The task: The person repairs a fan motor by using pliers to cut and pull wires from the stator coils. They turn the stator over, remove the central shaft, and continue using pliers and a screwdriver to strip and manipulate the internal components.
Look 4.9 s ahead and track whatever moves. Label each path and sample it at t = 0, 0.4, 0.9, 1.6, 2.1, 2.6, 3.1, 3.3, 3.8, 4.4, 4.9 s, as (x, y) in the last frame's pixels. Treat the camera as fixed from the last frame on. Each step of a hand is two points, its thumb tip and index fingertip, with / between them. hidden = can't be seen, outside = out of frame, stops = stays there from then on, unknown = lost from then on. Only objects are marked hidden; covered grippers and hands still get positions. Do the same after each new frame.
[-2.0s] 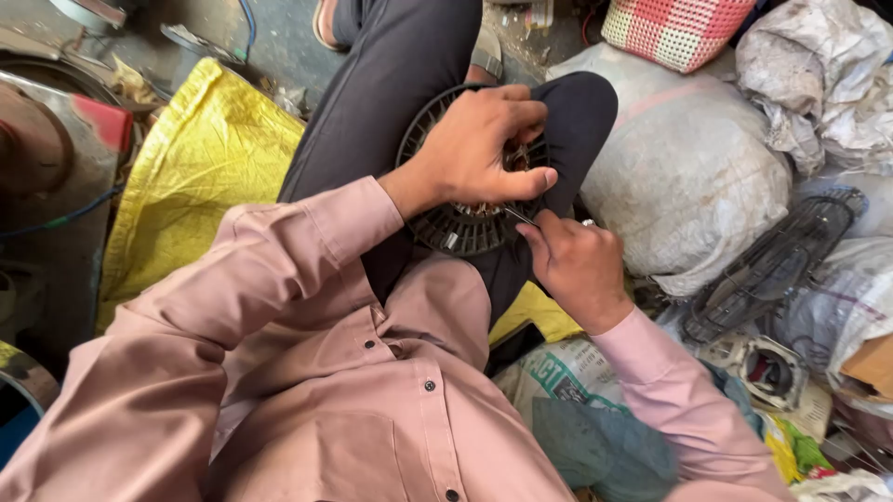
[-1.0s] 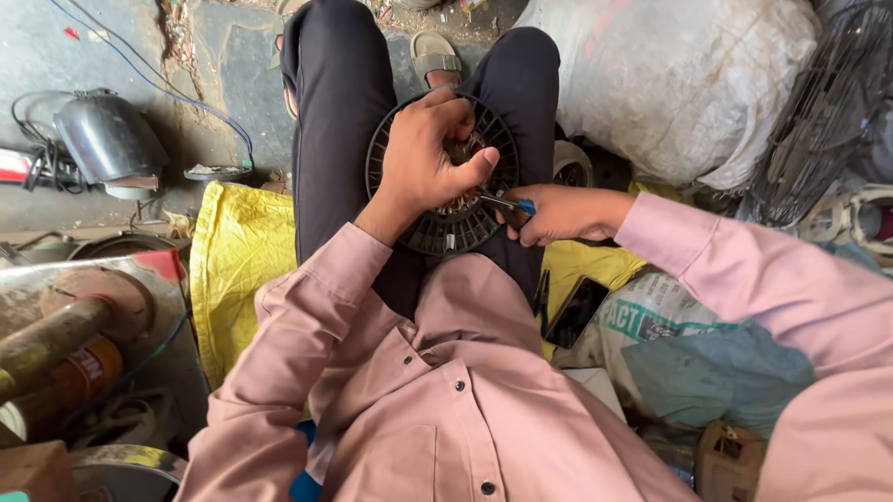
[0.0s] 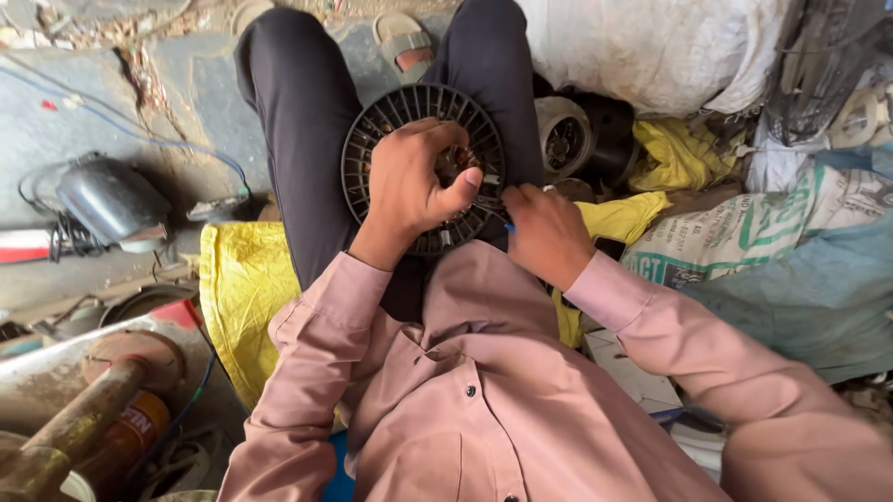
blue-handled wire cutters: (502, 218) (500, 211) (498, 216) (495, 216) (497, 206) (498, 207) (493, 210) (497, 211) (512, 221) (518, 208) (484, 226)
left hand: (485, 172)/(460, 148) (479, 170)/(464, 145) (485, 173)/(468, 145) (477, 156)/(465, 138) (475, 158)/(464, 140) (473, 161)/(461, 141) (484, 169)/(462, 144) (489, 176)/(462, 142) (489, 175)/(473, 138) (404, 209)/(424, 153) (451, 196)/(436, 148)
right hand: (520, 225)/(513, 203) (523, 231)/(496, 236) (517, 252)/(512, 235) (519, 235)/(510, 208) (530, 220)/(500, 191) (520, 233)/(479, 224) (505, 251)/(510, 232) (503, 252)/(509, 231) (490, 227)/(526, 231) (528, 223)/(524, 202) (518, 250)/(498, 219)

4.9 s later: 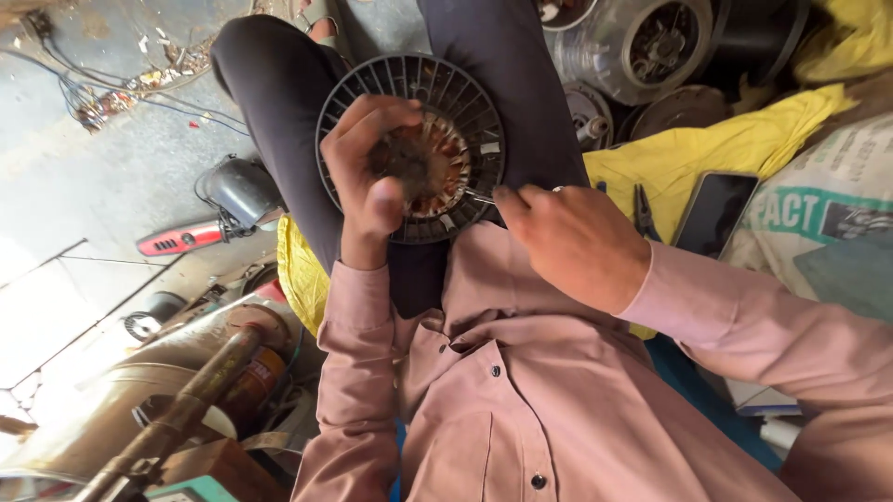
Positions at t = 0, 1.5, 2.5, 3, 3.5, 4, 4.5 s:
copper-wound stator with shaft: (419, 165) (393, 167) (408, 159) (402, 163) (414, 156) (408, 156) (394, 167)
blue-handled wire cutters: (491, 199) hidden (513, 192) (482, 197) (490, 195) (498, 200) (509, 193)
left hand: (388, 187)/(413, 120) (426, 170)/(423, 113) (426, 158)/(429, 120) (421, 157)/(424, 118) (433, 159)/(428, 107) (426, 161)/(425, 104) (403, 168)/(415, 110)
right hand: (533, 226)/(509, 190) (494, 194)/(485, 191) (508, 201)/(491, 179) (486, 203)/(463, 180) (488, 199)/(463, 181) (492, 199)/(479, 174) (487, 209)/(507, 201)

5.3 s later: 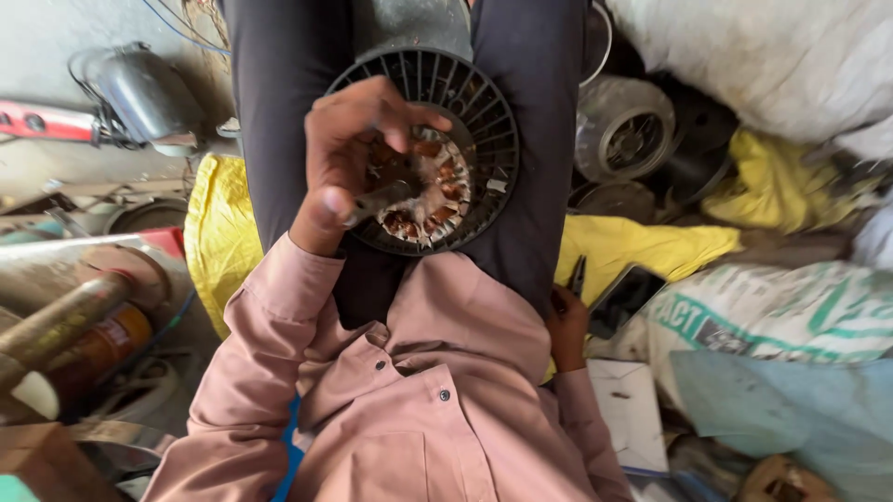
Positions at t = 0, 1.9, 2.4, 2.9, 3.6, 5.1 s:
copper-wound stator with shaft: (412, 184) (436, 179) (467, 197) (472, 173) (458, 183) (472, 182)
blue-handled screwdriver: hidden (614, 289) (600, 281) (554, 259) (548, 236) (556, 202)
left hand: (337, 204)/(404, 145) (395, 183)/(380, 96) (466, 212)/(445, 152) (481, 211)/(473, 155) (492, 211)/(503, 141) (480, 222)/(507, 159)
right hand: (548, 297)/(549, 281) (558, 236)/(567, 246) (556, 232)/(569, 243) (554, 228)/(566, 234) (555, 216)/(567, 215) (588, 237)/(567, 223)

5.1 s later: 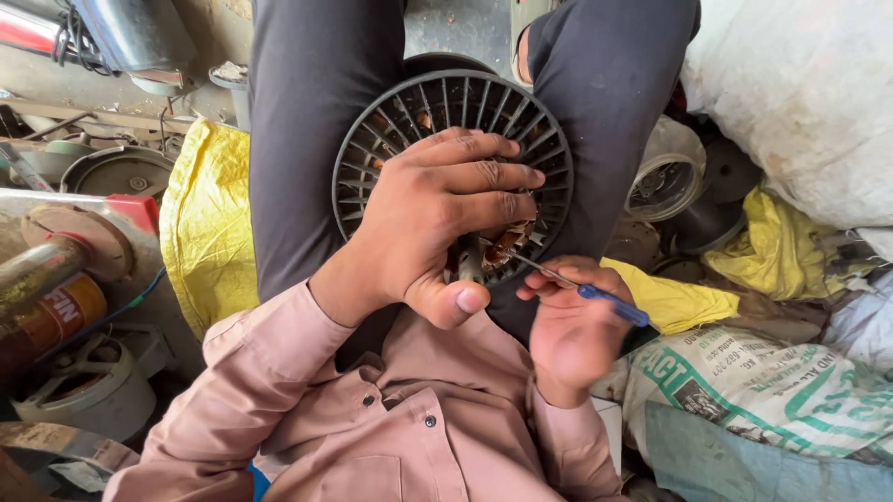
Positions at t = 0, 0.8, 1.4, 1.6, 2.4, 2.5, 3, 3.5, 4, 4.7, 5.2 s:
copper-wound stator with shaft: (481, 237) (474, 237) (456, 225) (448, 207) (409, 234) (401, 235) (369, 230) (414, 228) (448, 235) stops
blue-handled wire cutters: hidden hidden hidden hidden hidden hidden (522, 301) (584, 320) (557, 363) (545, 378) (562, 400)
blue-handled screwdriver: (586, 290) (514, 303) hidden hidden (560, 353) (567, 335) (567, 335) (567, 335) hidden hidden hidden
left hand: (488, 301)/(524, 206) (488, 315)/(514, 206) (441, 287)/(510, 210) (427, 280)/(508, 195) (389, 320)/(466, 214) (383, 330)/(453, 217) (300, 377)/(392, 228) (468, 339)/(465, 223) (536, 423)/(525, 345) (518, 386)/(510, 371) (526, 393)/(532, 386)
right hand: (600, 297)/(577, 274) (535, 311)/(514, 264) (528, 324)/(505, 262) (523, 304)/(514, 285) (530, 333)/(544, 319) (519, 336)/(533, 320) (519, 314)/(530, 306) (592, 340)/(583, 324) (592, 381)/(566, 359) (730, 385)/(664, 387) (572, 428)/(549, 402)

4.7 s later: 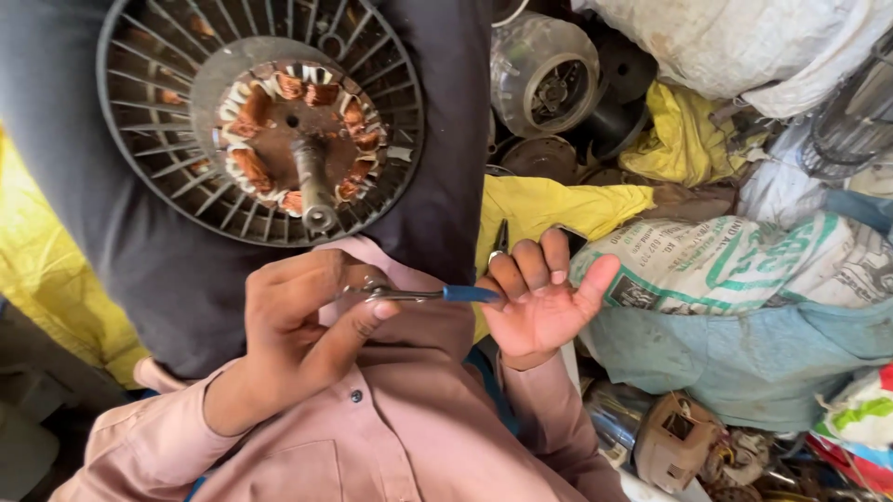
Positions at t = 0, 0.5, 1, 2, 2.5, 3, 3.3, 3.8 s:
copper-wound stator with shaft: (300, 139) (300, 139) (300, 139) (326, 155) (341, 148) (355, 142) (369, 141) (374, 146)
blue-handled wire cutters: (426, 294) (444, 312) (438, 281) (463, 245) (471, 229) (475, 233) (480, 228) (468, 226)
left hand: (389, 306)/(376, 291) (400, 312)/(406, 304) (367, 273)/(376, 244) (322, 188)/(350, 79) (358, 196)/(369, 81) (371, 206)/(369, 83) (390, 201)/(378, 99) (390, 206)/(379, 112)
right hand: (616, 265)/(555, 281) (455, 339)/(439, 322) (469, 309)/(433, 274) (449, 268)/(447, 239) (448, 248)/(461, 209) (445, 259)/(449, 219) (459, 282)/(447, 216) (442, 240)/(451, 217)

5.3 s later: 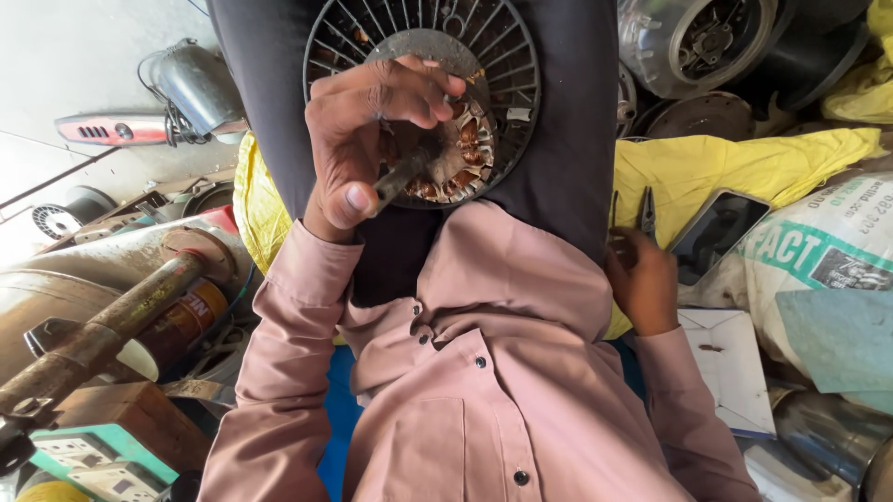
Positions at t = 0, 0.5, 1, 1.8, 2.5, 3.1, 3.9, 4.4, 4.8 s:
copper-wound stator with shaft: (435, 146) (430, 139) (439, 145) (413, 123) (435, 116) (430, 114) (394, 146) (501, 97) (421, 128)
long-nose pliers with dark teal handles: (647, 219) (637, 231) (626, 242) (615, 248) (580, 211) (526, 186) hidden hidden hidden
left hand: (363, 201)/(428, 122) (350, 150)/(414, 88) (431, 147)/(424, 106) (452, 152)/(422, 117) (491, 161)/(489, 46) (499, 114)/(454, 52) (225, 128)/(410, 57) (134, 283)/(251, 44) (201, 218)/(259, 90)
right hand: (608, 252)/(614, 230) (625, 204)/(635, 186) (618, 245)/(638, 226) (600, 266)/(625, 256) (603, 288)/(558, 224) (552, 240)/(557, 221) (634, 241)/(643, 226) (478, 128)/(491, 38) (421, 203)/(438, 66)

